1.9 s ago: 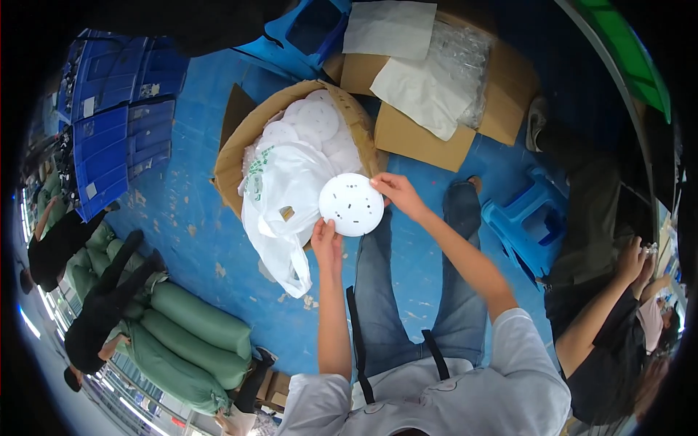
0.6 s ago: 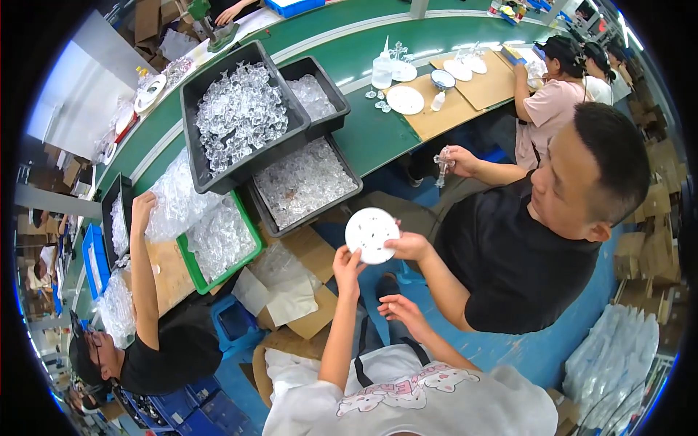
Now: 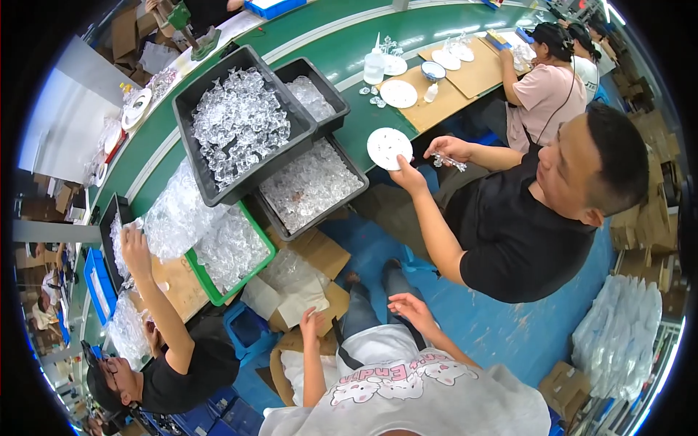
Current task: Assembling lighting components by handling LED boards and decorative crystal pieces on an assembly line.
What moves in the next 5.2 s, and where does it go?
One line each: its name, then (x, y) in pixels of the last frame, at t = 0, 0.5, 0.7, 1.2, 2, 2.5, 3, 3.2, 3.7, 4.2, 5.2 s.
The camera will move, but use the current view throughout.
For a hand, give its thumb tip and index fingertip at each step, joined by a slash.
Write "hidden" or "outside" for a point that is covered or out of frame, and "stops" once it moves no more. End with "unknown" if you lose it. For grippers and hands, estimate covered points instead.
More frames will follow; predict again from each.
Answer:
left hand: (314, 312)/(314, 306) (334, 297)/(334, 292) (347, 289)/(347, 284) (339, 295)/(339, 290) (336, 277)/(336, 275) (333, 282)/(333, 280) (343, 272)/(342, 270) (341, 267)/(340, 264) (332, 280)/(330, 278) (338, 270)/(336, 268) (339, 273)/(336, 271)
right hand: (398, 305)/(392, 299) (404, 292)/(398, 288) (409, 283)/(403, 280) (404, 267)/(398, 263) (395, 161)/(391, 153) (397, 213)/(396, 207) (398, 269)/(397, 267) (396, 274)/(397, 274) (397, 270)/(396, 270) stops

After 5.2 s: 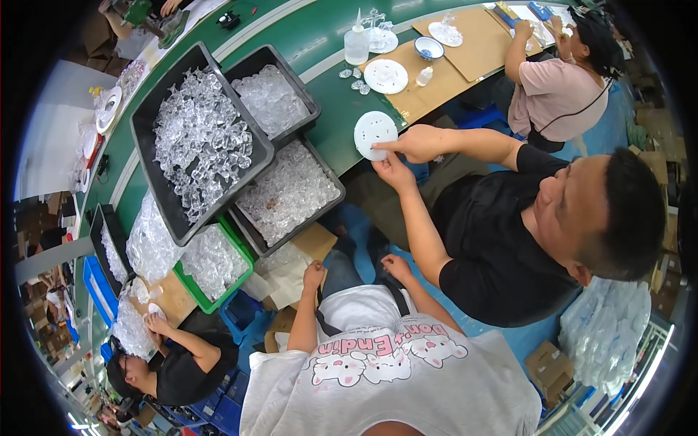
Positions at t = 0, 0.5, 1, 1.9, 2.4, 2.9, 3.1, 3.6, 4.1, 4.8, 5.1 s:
left hand: (323, 266)/(321, 262) (321, 268)/(320, 263) (323, 266)/(321, 262) (323, 267)/(321, 264) (322, 268)/(321, 265) (322, 269)/(322, 265) (319, 266)/(318, 262) (309, 263)/(309, 259) (314, 269)/(313, 265) (344, 256)/(343, 248) (344, 216)/(344, 206)
right hand: (383, 261)/(382, 261) (383, 261)/(382, 261) (383, 262)/(382, 262) (383, 263)/(382, 263) (384, 264)/(382, 263) (385, 268)/(384, 268) (383, 267)/(381, 267) (374, 265)/(372, 265) (383, 271)/(382, 271) (387, 289)/(387, 288) (389, 289)/(388, 288)

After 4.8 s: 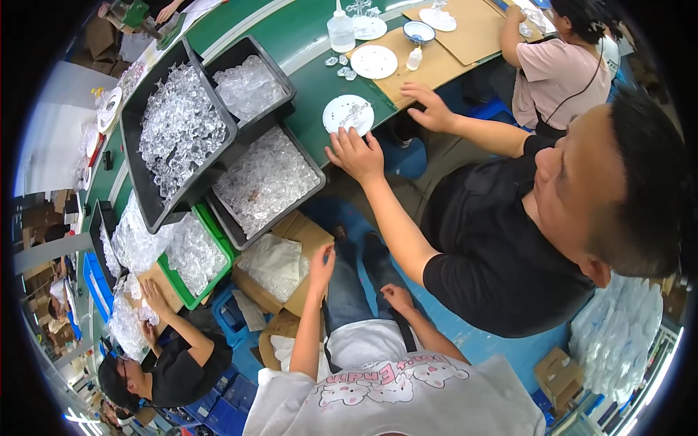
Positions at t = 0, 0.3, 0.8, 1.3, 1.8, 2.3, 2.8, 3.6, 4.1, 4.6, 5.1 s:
clear crystal cross: hidden hidden hidden hidden hidden hidden (280, 259) (328, 236) (317, 235) (328, 220) (324, 231)
left hand: (332, 252)/(331, 244) (328, 207)/(328, 196) (309, 275)/(302, 265) (304, 276)/(294, 269) (296, 263)/(291, 255) (296, 260)/(294, 255) (281, 255)/(278, 253) (302, 252)/(301, 237) (323, 243)/(336, 238) (335, 242)/(342, 247) (328, 234)/(323, 224)
right hand: (383, 291)/(383, 289) (385, 291)/(384, 290) (390, 273)/(388, 271) (393, 268)/(389, 266) (391, 269)/(387, 266) (403, 267)/(399, 263) (399, 272)/(396, 268) (346, 237)/(338, 225) (329, 235)/(332, 213) (333, 228)/(336, 220) (334, 249)/(336, 239)

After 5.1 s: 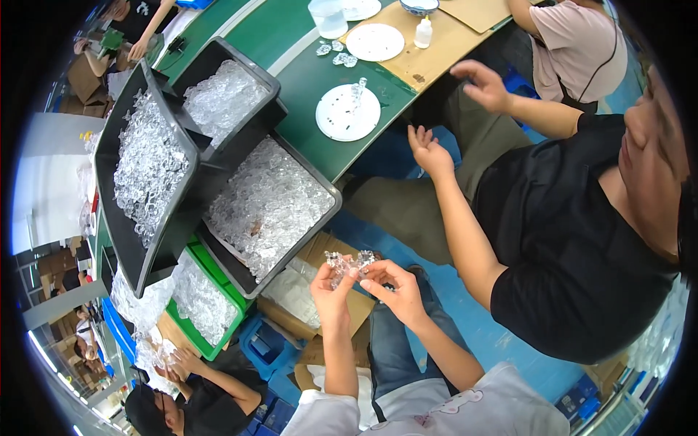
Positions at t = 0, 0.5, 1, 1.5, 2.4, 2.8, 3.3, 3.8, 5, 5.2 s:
clear crystal cross: (349, 265) (313, 222) (312, 220) (312, 218) (295, 231) (298, 227) (306, 221) (311, 222) (342, 215) (346, 215)
left hand: (355, 270)/(346, 256) (304, 223)/(295, 200) (293, 228)/(280, 192) (289, 224)/(279, 191) (282, 219)/(270, 195) (282, 219)/(262, 191) (292, 223)/(273, 188) (295, 227)/(281, 188) (301, 233)/(296, 194) (303, 232)/(297, 193)
right hand: (365, 285)/(366, 272) (347, 241)/(340, 233) (343, 236)/(337, 229) (343, 237)/(336, 232) (331, 260)/(326, 251) (353, 271)/(345, 265) (353, 268)/(344, 263) (347, 247)/(337, 234) (350, 253)/(334, 249) (349, 252)/(333, 248)

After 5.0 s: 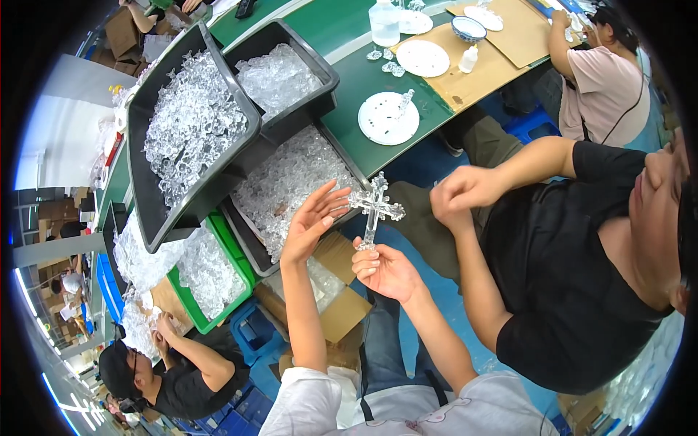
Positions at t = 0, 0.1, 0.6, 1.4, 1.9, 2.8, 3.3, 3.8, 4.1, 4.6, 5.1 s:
clear crystal cross: (374, 210) (378, 210) (323, 253) (336, 316) (322, 281) hidden hidden hidden hidden hidden hidden
left hand: (334, 219)/(334, 182) (336, 219)/(336, 182) (322, 254)/(319, 236) (337, 316)/(332, 313) (330, 288)/(325, 281) (292, 265)/(279, 251) stops
right hand: (375, 247)/(361, 240) (375, 246)/(360, 239) (349, 280)/(346, 268) (479, 348)/(476, 344) (479, 328)/(479, 324) (426, 338)/(424, 333) (431, 336)/(429, 332) (434, 331)/(430, 327) (436, 327)/(433, 323) stops

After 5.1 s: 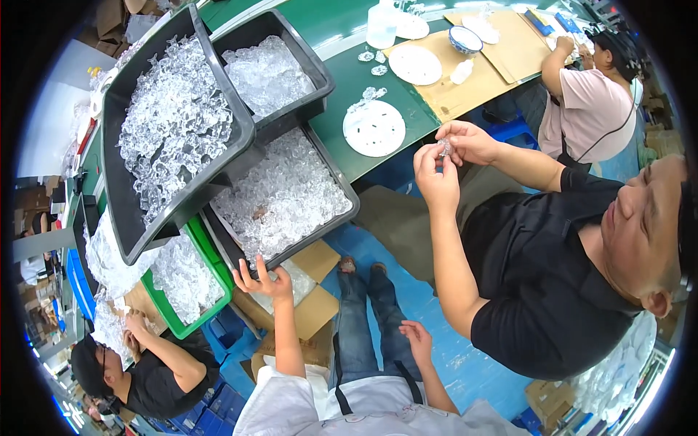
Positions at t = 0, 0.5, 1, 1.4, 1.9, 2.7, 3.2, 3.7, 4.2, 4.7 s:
right hand: (408, 327)/(404, 322) (405, 328)/(401, 324) (404, 327)/(399, 324) (401, 327)/(397, 324) (387, 308)/(382, 303) (365, 156)/(366, 127) (377, 224)/(383, 198) (387, 316)/(388, 300) (393, 337)/(394, 326) (393, 336)/(394, 327)

